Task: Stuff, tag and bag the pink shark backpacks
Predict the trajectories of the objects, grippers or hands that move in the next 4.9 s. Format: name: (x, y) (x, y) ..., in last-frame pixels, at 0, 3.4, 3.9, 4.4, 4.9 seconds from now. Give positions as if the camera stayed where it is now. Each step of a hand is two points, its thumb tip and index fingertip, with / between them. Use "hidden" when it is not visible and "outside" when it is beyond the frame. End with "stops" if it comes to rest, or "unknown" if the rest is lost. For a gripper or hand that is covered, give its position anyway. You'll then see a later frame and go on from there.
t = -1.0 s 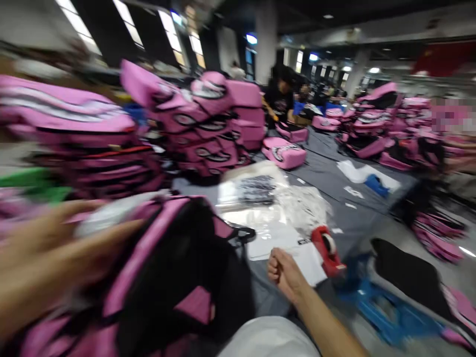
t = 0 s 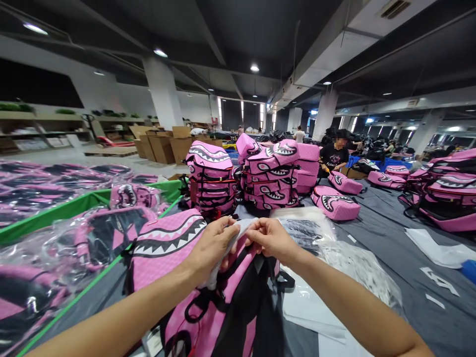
pink shark backpack: (222, 297) (237, 255) stops
white wrapping paper sheet: hidden outside (293, 323) (296, 323) (258, 298)
white paper handle wrap: (232, 241) (228, 222) stops
left hand: (246, 223)/(238, 231) outside/(322, 343) (291, 356)/outside (235, 273)/(235, 275) (243, 259)/(239, 273)
right hand: (240, 233)/(248, 236) (323, 352)/(320, 354) (303, 305)/(299, 307) (302, 284)/(295, 297) (250, 266)/(250, 267)

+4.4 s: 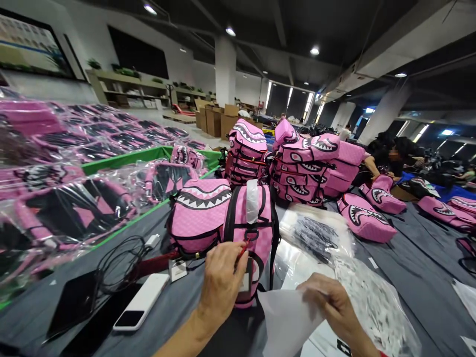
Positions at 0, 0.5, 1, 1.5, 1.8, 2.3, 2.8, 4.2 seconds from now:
white wrapping paper sheet: (289, 319) (259, 277) (257, 263) (262, 272) (260, 270) (264, 272) (260, 265) (256, 268)
left hand: (245, 247)/(245, 248) (255, 237)/(249, 248) (237, 240)/(226, 231) (235, 232)/(229, 229) (233, 229)/(232, 233) (240, 226)/(235, 224) (244, 216)/(243, 222) (236, 227)/(236, 236)
right hand: (306, 286)/(294, 295) (259, 246)/(259, 247) (268, 236)/(267, 235) (262, 231)/(263, 236) (262, 229)/(264, 234) (263, 220)/(271, 234) (254, 219)/(263, 230) (252, 228)/(239, 228)

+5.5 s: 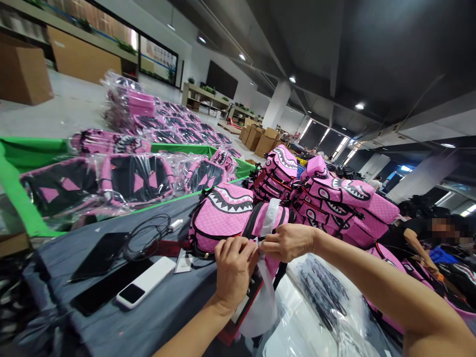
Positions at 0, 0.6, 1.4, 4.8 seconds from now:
pink shark backpack: (260, 253) (261, 255) (263, 263) (278, 254)
white wrapping paper sheet: (262, 297) (260, 294) (265, 285) (278, 304)
left hand: (255, 244)/(256, 248) (255, 252)/(257, 255) (258, 242)/(246, 235) (287, 269)/(273, 270)
right hand: (265, 254)/(271, 251) (264, 246)/(252, 244) (272, 246)/(274, 254) (328, 340)/(317, 353)

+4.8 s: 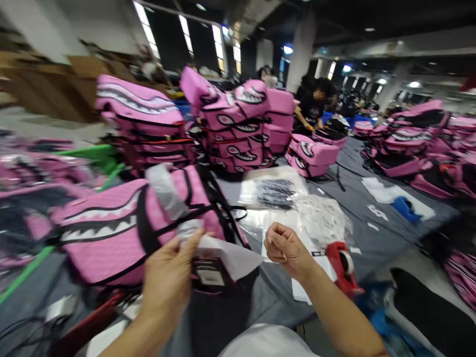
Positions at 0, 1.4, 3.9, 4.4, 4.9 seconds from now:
pink shark backpack: (190, 223) (177, 233) (219, 250) (214, 227) (203, 226)
white wrapping paper sheet: (223, 254) (213, 304) hidden hidden hidden
left hand: (205, 228)/(202, 236) (189, 232)/(195, 238) (168, 221)/(168, 229) (159, 230)/(162, 233) (149, 213)/(159, 219)
right hand: (267, 239)/(270, 246) (202, 235)/(195, 232) (186, 311)/(181, 303) (168, 237)/(174, 241) (177, 218)/(172, 217)

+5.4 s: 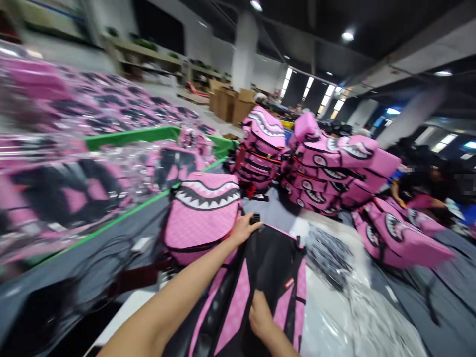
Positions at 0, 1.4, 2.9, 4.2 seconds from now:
pink shark backpack: (257, 293) (257, 290) (246, 297) (248, 285)
right hand: (246, 290)/(238, 294) (295, 285)/(297, 283) (270, 264)/(273, 247) (281, 241)/(283, 236)

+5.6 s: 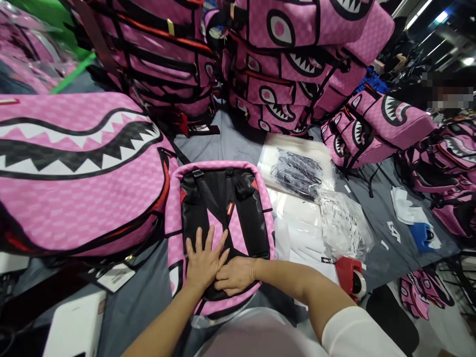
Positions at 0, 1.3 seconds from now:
pink shark backpack: (219, 236) (293, 219)
right hand: (222, 296)/(222, 293) (334, 231)/(339, 234)

